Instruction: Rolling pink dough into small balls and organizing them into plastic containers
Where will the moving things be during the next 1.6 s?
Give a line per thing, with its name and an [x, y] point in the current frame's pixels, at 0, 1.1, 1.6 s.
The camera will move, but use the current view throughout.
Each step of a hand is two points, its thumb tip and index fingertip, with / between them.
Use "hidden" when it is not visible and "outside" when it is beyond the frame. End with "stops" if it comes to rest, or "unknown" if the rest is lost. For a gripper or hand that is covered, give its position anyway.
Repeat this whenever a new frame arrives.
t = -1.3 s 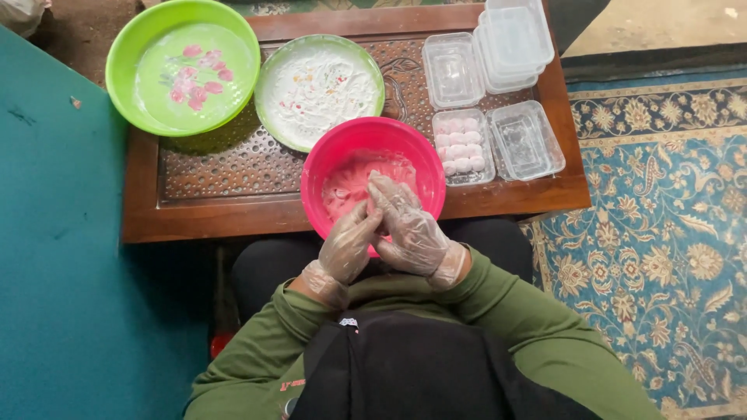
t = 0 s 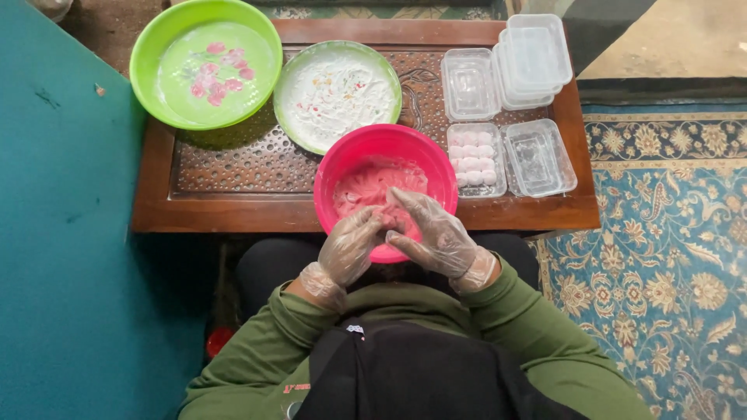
left hand: [383, 212]/[389, 215] [388, 229]/[396, 225] [385, 222]/[386, 231]
right hand: [388, 243]/[388, 191] [385, 238]/[381, 197] [391, 228]/[395, 228]

